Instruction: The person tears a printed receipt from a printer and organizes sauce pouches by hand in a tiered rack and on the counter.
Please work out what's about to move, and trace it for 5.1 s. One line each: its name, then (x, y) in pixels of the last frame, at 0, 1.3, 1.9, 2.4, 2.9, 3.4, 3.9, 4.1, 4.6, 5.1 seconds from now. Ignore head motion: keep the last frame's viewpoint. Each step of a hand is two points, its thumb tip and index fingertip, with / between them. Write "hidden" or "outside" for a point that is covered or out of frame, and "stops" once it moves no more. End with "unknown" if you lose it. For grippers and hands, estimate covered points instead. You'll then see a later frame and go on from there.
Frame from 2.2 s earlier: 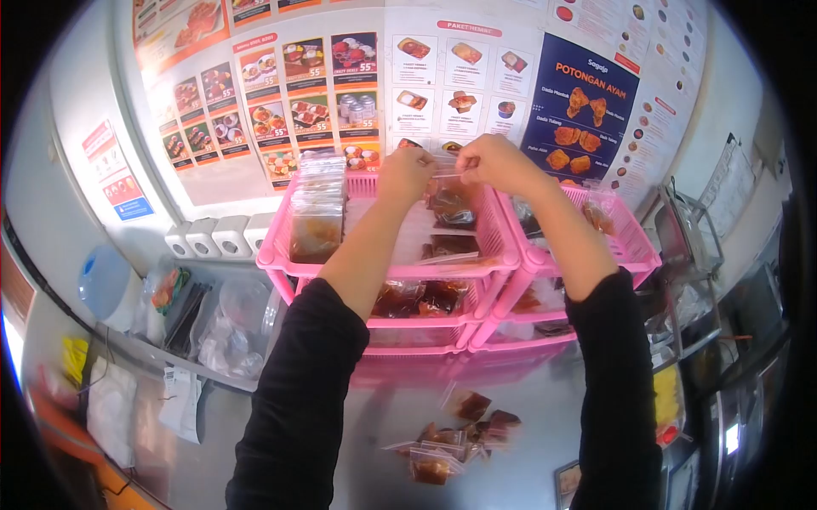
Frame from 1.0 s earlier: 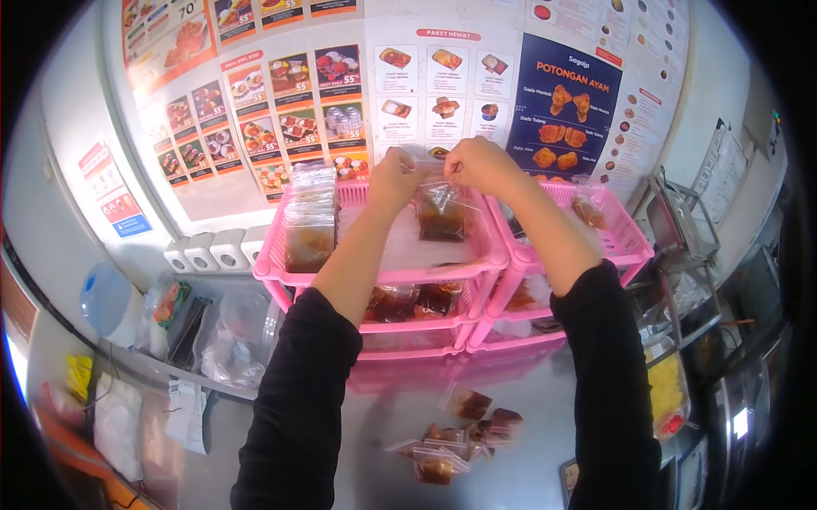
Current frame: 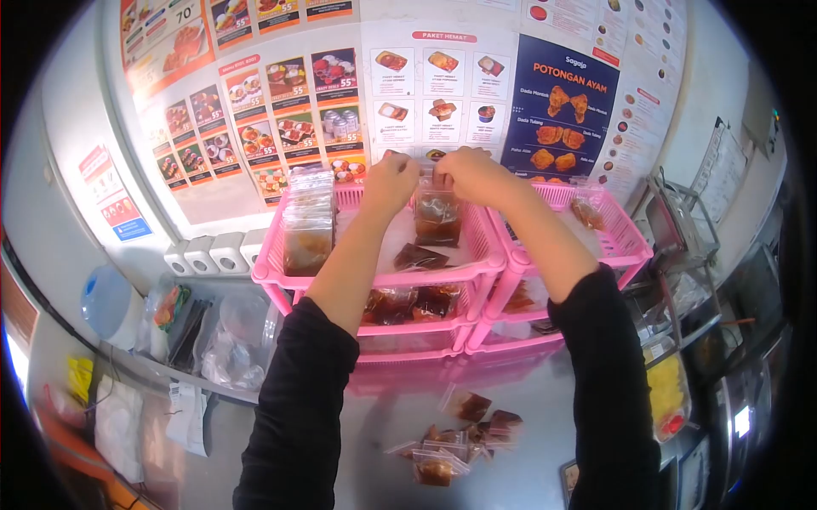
clear pouch of brown sauce: (438, 214) (456, 240) (437, 210) (441, 197) hidden hidden hidden hidden hidden hidden
clear pouch of brown sauce: (419, 258) (419, 258) (419, 258) (414, 257) (441, 218) (441, 218) (441, 218) (441, 218) hidden hidden
clear pouch of brown sauce: (470, 405) (470, 405) (470, 405) (470, 405) (470, 405) (470, 405) (469, 409) (481, 378) (451, 227) (444, 221)
left hand: (417, 166)/(416, 167) (426, 178)/(422, 172) (425, 173)/(415, 173) (428, 189)/(422, 183) (429, 175)/(418, 173) (427, 196)/(422, 190) (426, 196)/(422, 190) (428, 197)/(424, 190) (426, 194)/(424, 188) (426, 197)/(420, 196)
right hand: (455, 184)/(443, 186) (478, 213)/(473, 208) (452, 182)/(446, 179) (419, 281)/(417, 270) (455, 193)/(456, 184) (476, 305)/(473, 293) (461, 400)/(458, 395) (491, 378)/(489, 375) (466, 205)/(464, 197) (452, 191)/(444, 166)

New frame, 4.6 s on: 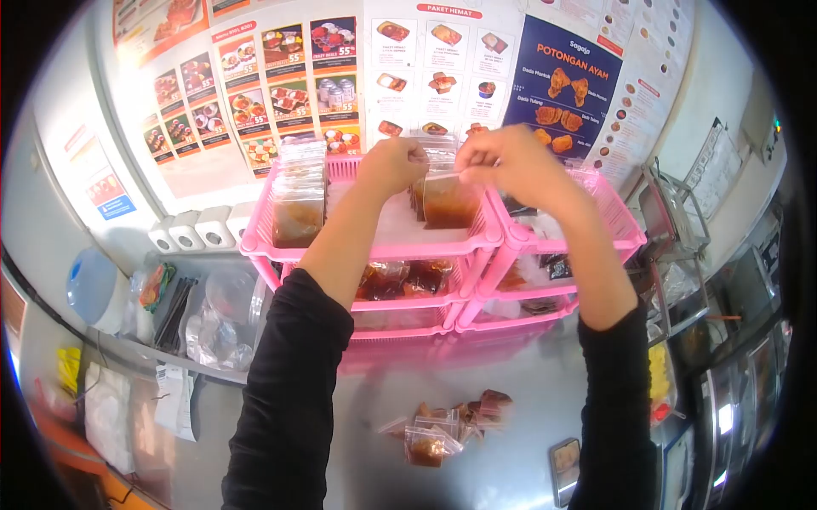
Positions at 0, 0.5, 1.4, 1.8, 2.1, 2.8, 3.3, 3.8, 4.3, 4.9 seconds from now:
clear pouch of brown sauce: (494, 407) (494, 407) (527, 303) (442, 205) (439, 208) (441, 205) hidden hidden hidden hidden
clear pouch of brown sauce: hidden hidden (486, 409) (486, 409) (486, 409) (483, 409) (458, 208) (435, 206) (443, 186) hidden
clear pouch of brown sauce: hidden hidden hidden hidden hidden hidden (489, 415) (489, 415) (477, 335) (448, 201)
left hand: (422, 167)/(419, 161) (422, 170)/(415, 169) (429, 177)/(420, 171) (418, 167)/(420, 165) (433, 160)/(429, 153) (434, 180)/(427, 177) (428, 179)/(424, 174) (430, 173)/(423, 164) unknown
right hand: (468, 177)/(465, 169) (450, 164)/(443, 139) (566, 276)/(562, 272) (460, 175)/(455, 168) (450, 171)/(446, 167) (507, 410)/(505, 406) (486, 178)/(474, 174) (453, 176)/(447, 167) unknown

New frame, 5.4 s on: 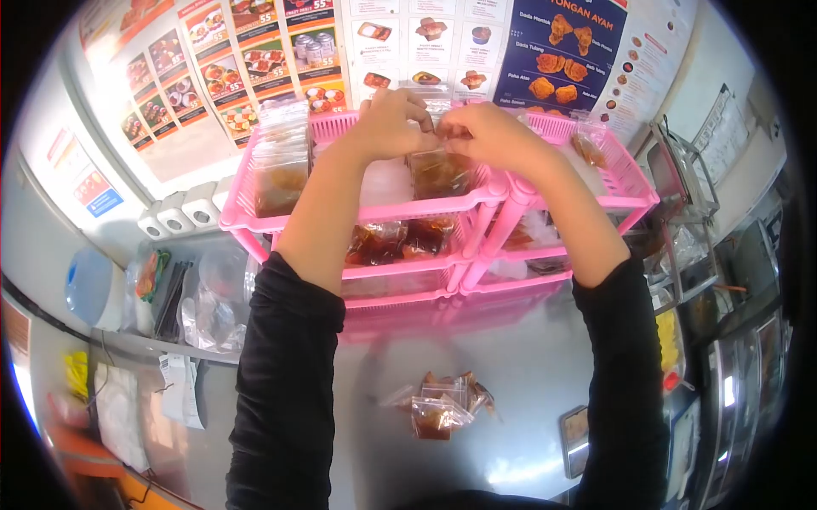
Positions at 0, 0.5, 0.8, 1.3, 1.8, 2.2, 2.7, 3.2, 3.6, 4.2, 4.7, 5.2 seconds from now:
clear pouch of brown sauce: (480, 395) (493, 381) (500, 372) (444, 161) (440, 172) (432, 179) (429, 172) stops
clear pouch of brown sauce: hidden hidden hidden hidden hidden hidden (452, 399) (426, 449) (364, 295) (358, 109) hidden hidden
clear pouch of brown sauce: hidden hidden hidden hidden hidden hidden (403, 409) (408, 406) (328, 409) (329, 154) (356, 124) (359, 126)

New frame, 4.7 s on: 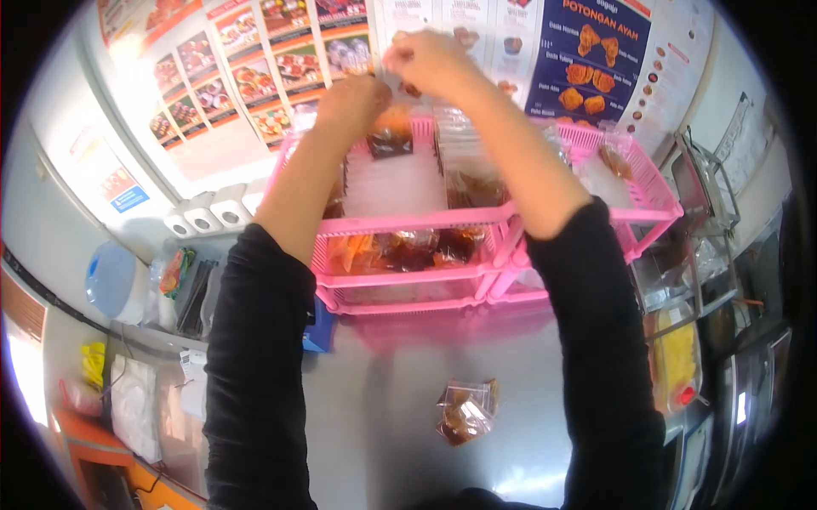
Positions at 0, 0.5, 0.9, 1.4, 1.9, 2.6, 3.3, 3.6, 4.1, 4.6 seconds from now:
clear pouch of brown sauce: (465, 394) (459, 385) (454, 378) (385, 147) (387, 138) (388, 136) hidden hidden hidden hidden
clear pouch of brown sauce: hidden hidden hidden (465, 357) (465, 357) (476, 354) (391, 154) (387, 147) (385, 156) (385, 156)
left hand: (383, 102)/(380, 101) (383, 100)/(383, 97) (373, 97)/(376, 94) (372, 100)/(376, 92) (369, 97)/(372, 90) (372, 101)/(370, 97) (370, 102)/(373, 98) (371, 104)/(372, 96) (385, 120)/(371, 101) (378, 111)/(363, 94)
right hand: (387, 62)/(392, 63) (478, 395)/(480, 391) (497, 363)/(498, 356) (401, 116)/(399, 116) (398, 103)/(396, 105) (490, 340)/(490, 333) (414, 135)/(411, 127) (397, 114)/(394, 112) (393, 256)/(390, 242) (484, 428)/(487, 424)

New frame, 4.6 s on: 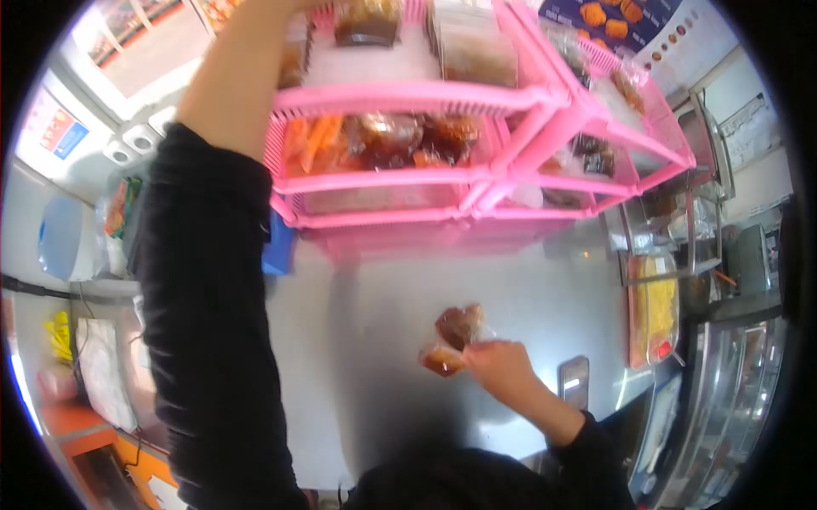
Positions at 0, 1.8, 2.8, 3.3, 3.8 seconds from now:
clear pouch of brown sauce: (447, 358) (374, 26) hidden hidden hidden

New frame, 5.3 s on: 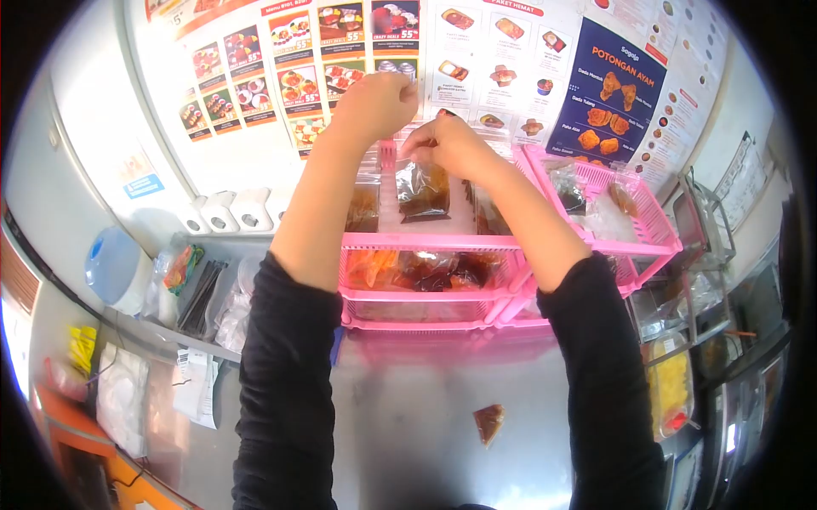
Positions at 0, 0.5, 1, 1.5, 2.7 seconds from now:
clear pouch of brown sauce: (488, 422) (488, 422) (488, 426) (496, 469) (416, 201)
left hand: (402, 107)/(400, 107) (405, 164)/(397, 145) (408, 155)/(399, 133) (477, 481)/(493, 442) (386, 489)/(364, 470)
right hand: (418, 158)/(407, 153) (434, 181)/(428, 156) (492, 424)/(497, 418) (483, 447)/(480, 421) (421, 167)/(418, 166)

